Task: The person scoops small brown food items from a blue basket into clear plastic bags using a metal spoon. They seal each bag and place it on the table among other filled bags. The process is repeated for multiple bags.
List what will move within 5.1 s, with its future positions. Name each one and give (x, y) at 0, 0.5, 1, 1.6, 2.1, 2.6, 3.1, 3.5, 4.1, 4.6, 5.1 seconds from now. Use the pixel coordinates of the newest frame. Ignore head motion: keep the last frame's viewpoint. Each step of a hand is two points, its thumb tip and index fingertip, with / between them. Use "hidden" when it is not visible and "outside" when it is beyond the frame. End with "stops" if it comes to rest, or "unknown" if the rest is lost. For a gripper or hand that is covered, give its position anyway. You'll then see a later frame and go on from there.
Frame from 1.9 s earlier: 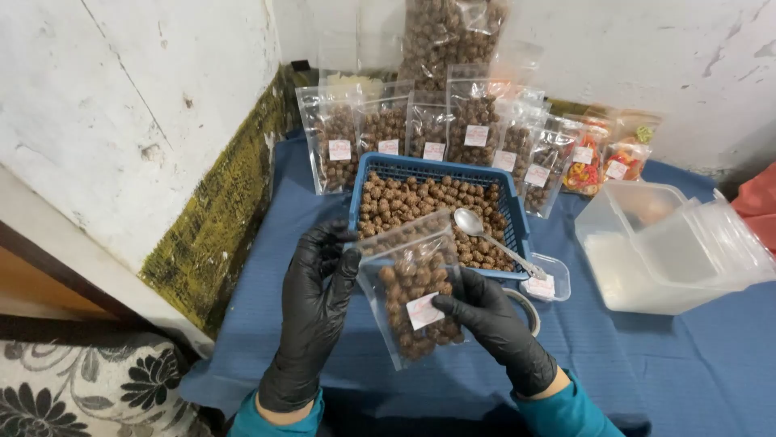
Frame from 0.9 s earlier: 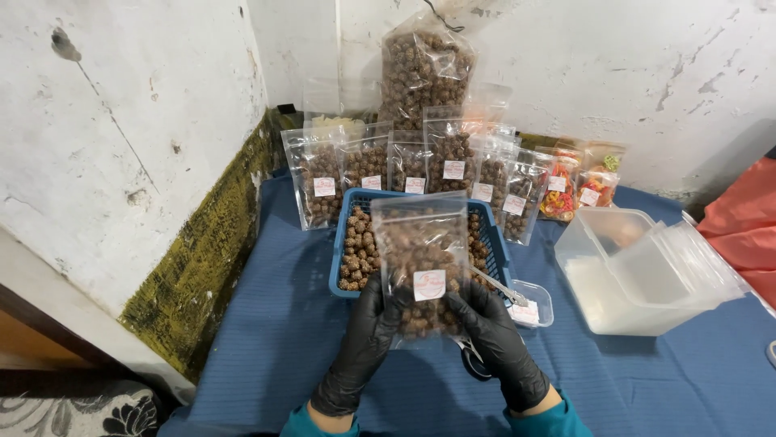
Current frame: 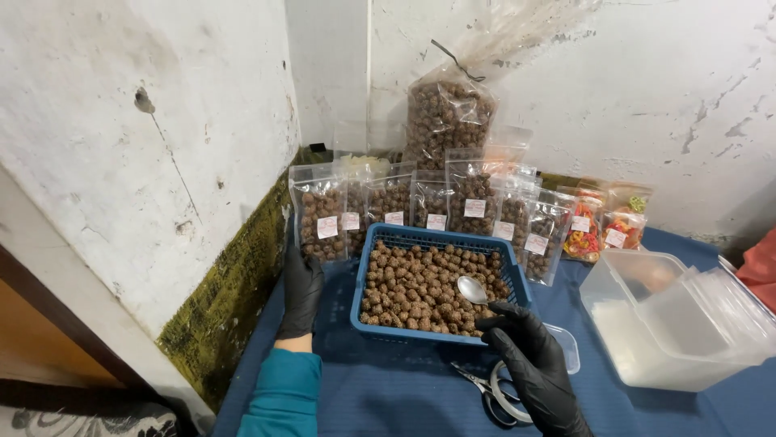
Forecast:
labeled clear bag of brown snacks: (320, 215) (341, 222) (346, 225) stops
unlabeled clear zip bag: (709, 319) (709, 319) (709, 319) (709, 319) (723, 313) (682, 266) (408, 339) (417, 326) (422, 345) (341, 321) (335, 315)
metal spoon: (478, 295) (478, 295) (478, 295) (478, 295) (478, 295) (478, 295) (478, 295) (478, 295) (478, 295) (478, 295) (487, 279)
left hand: (315, 253)/(292, 232) (326, 249)/(316, 228) (338, 253)/(314, 229) (418, 307)/(408, 281) (416, 306)/(409, 288) (430, 314)/(417, 277) (487, 397)/(449, 294) (473, 378)/(429, 285) (475, 408)/(467, 308) (397, 346)/(371, 270) (396, 337)/(365, 266)
right hand: (495, 334)/(490, 305) (497, 328)/(493, 302) (495, 333)/(490, 310) (615, 309)/(610, 276) (702, 312)/(692, 282) (748, 285)/(763, 255) (478, 323)/(474, 303) (481, 319)/(467, 302) (461, 354)/(444, 338) (525, 315)/(524, 309) (525, 295)/(503, 284)

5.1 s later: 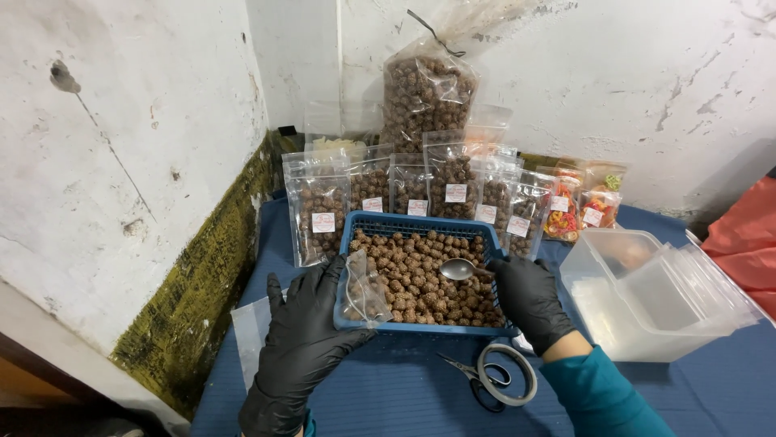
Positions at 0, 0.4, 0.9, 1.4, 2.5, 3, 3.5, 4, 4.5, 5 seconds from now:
unlabeled clear zip bag: (309, 318) (317, 322) (335, 315) (350, 315) (342, 316) (345, 318) (350, 319) (343, 317) stops
metal spoon: (475, 269) (457, 236) (457, 267) (458, 263) (483, 288) (464, 275) (424, 286) (491, 271) (473, 274) (462, 265)
left hand: (378, 330)/(342, 256) (385, 334)/(351, 262) (403, 325)/(370, 258) (421, 329)/(385, 266) (412, 326)/(375, 263) (415, 328)/(386, 263) (419, 328)/(391, 263) (414, 323)/(385, 262) stops
right hand: (507, 278)/(485, 267) (490, 253)/(475, 234) (487, 269)/(470, 259) (493, 258)/(474, 254) (515, 274)/(508, 282) (485, 271)/(479, 266) (455, 275)/(447, 271) (516, 262)/(522, 268) (499, 264)/(490, 267) (485, 260)/(478, 256)

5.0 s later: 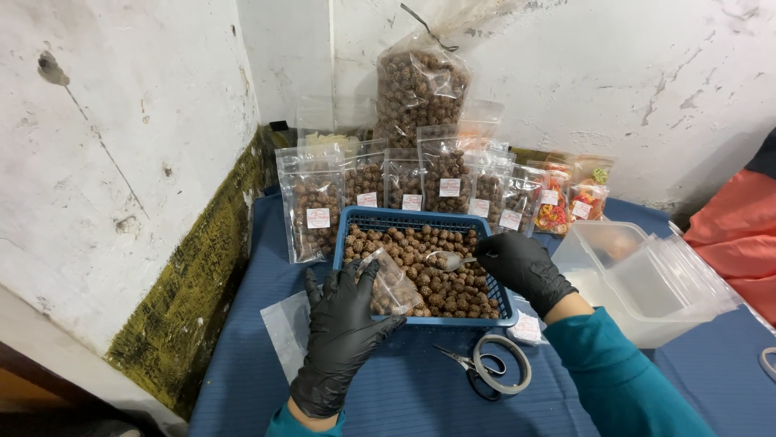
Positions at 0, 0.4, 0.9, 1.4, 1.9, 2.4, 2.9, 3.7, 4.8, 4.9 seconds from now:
unlabeled clear zip bag: (339, 313) (343, 313) (359, 300) (379, 308) (435, 296) (452, 292) (444, 294) (393, 307) (331, 298) (329, 302)
metal spoon: (461, 260) (429, 274) (480, 274) (481, 290) (481, 290) (481, 290) (481, 290) (481, 290) (487, 296) (488, 288)
left hand: (408, 319)/(377, 258) (412, 322)/(382, 258) (417, 327)/(356, 249) (427, 320)/(339, 244) (388, 303)/(390, 305) (411, 311)/(412, 314) (436, 326)/(437, 324) (443, 341)/(363, 259) (369, 316)/(334, 247) (374, 319)/(342, 253)
right hand: (480, 254)/(472, 251) (447, 266)/(439, 259) (506, 283)/(497, 272) (455, 325)/(452, 291) (473, 312)/(466, 297) (487, 305)/(490, 288) (443, 329)/(440, 324) (407, 365)/(399, 351) (506, 330)/(503, 309) (513, 310)/(504, 296)

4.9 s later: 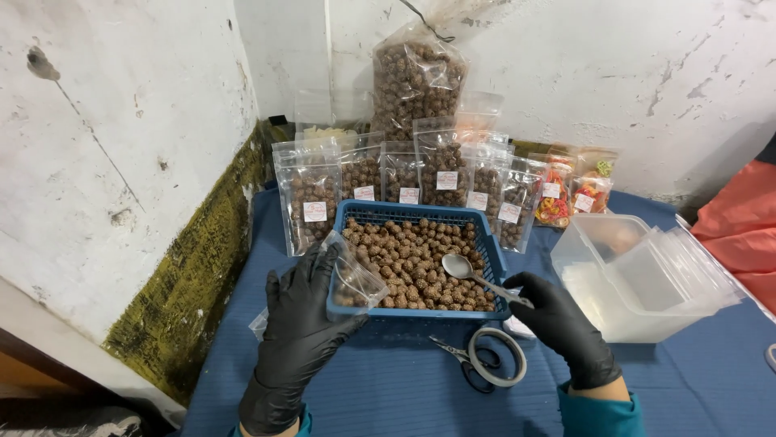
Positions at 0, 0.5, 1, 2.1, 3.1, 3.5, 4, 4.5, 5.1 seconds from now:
unlabeled clear zip bag: (325, 294) (334, 301) (333, 302) (347, 306) (335, 301) (338, 306) (342, 306) (332, 303) (338, 306)
metal spoon: (479, 279) (467, 264) (459, 270) (450, 275) (458, 272) (459, 264) (453, 262) (455, 271) (448, 272)
left hand: (369, 311)/(338, 245) (386, 320)/(365, 255) (388, 320)/(368, 257) (406, 315)/(381, 256) (390, 310)/(366, 255) (397, 313)/(373, 256) (400, 313)/(378, 256) (389, 310)/(364, 255) (398, 313)/(374, 256)
right hand: (510, 303)/(502, 289) (495, 272)/(483, 261) (493, 273)/(478, 265) (496, 279)/(474, 272) (501, 270)/(481, 267) (512, 266)/(491, 263) (506, 275)/(483, 266) (498, 271)/(478, 266) (505, 278)/(480, 271)

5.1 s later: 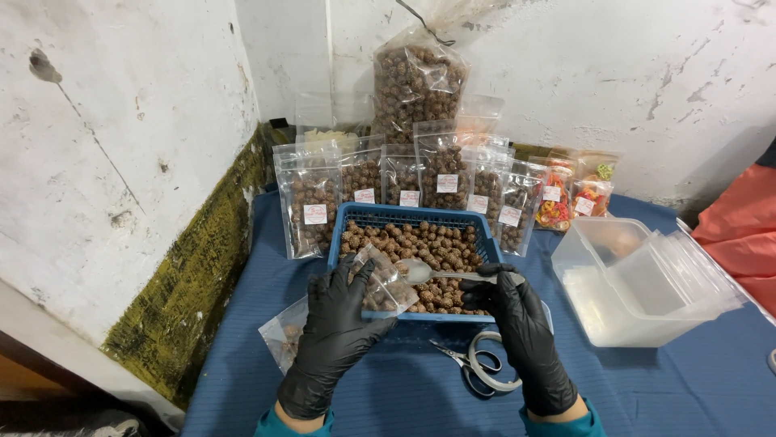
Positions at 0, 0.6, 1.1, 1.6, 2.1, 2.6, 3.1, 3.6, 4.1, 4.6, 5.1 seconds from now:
unlabeled clear zip bag: (338, 308) (336, 308) (336, 307) (343, 309) (338, 306) (328, 304) (327, 304) (340, 308) (325, 302) (295, 287) (298, 289)
metal spoon: (449, 274) (478, 275) (459, 271) (451, 272) (472, 265) (456, 269) (446, 272) (451, 266) (461, 270) (390, 301) (381, 304)
left hand: (398, 316)/(374, 259) (394, 317)/(370, 260) (394, 316)/(370, 259) (403, 316)/(378, 260) (396, 315)/(371, 259) (385, 308)/(357, 252) (381, 311)/(356, 255) (401, 316)/(379, 258) (382, 306)/(352, 250) (345, 296)/(307, 239) (349, 296)/(313, 240)
right hand: (505, 280)/(480, 274) (512, 273)/(494, 270) (501, 270)/(482, 269) (508, 277)/(482, 272) (505, 275)/(488, 265) (499, 275)/(479, 269) (488, 273)/(468, 269) (510, 272)/(483, 267) (514, 278)/(495, 272) (462, 292)/(430, 294) (438, 302)/(410, 299)

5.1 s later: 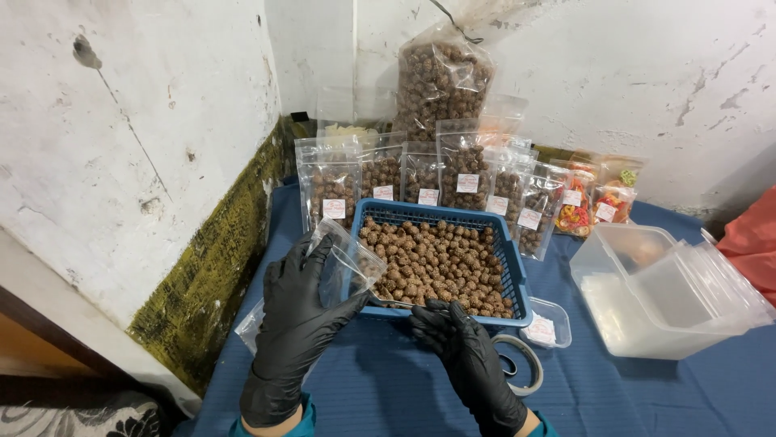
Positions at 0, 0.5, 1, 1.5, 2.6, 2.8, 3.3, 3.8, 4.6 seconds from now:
unlabeled clear zip bag: (316, 285) (320, 286) (336, 291) (346, 298) (366, 308) (365, 307) (354, 301) (357, 304) (361, 307)
metal spoon: (398, 303) (430, 278) (493, 267) (508, 277) (471, 282) (475, 265) (491, 260) (487, 272) (464, 281)
left hand: (367, 294)/(332, 236) (371, 294)/(339, 235) (388, 301)/(360, 242) (399, 312)/(374, 250) (427, 320)/(404, 258) (425, 320)/(401, 260) (409, 316)/(388, 258) (413, 316)/(392, 258) (422, 320)/(400, 262)
right hand: (457, 304)/(427, 300) (494, 283)/(467, 280) (543, 276)/(527, 273) (540, 280)/(525, 282) (536, 290)/(512, 286) (526, 297)/(508, 285) (526, 280)/(510, 265) (542, 275)/(519, 271) (523, 291)/(497, 281)

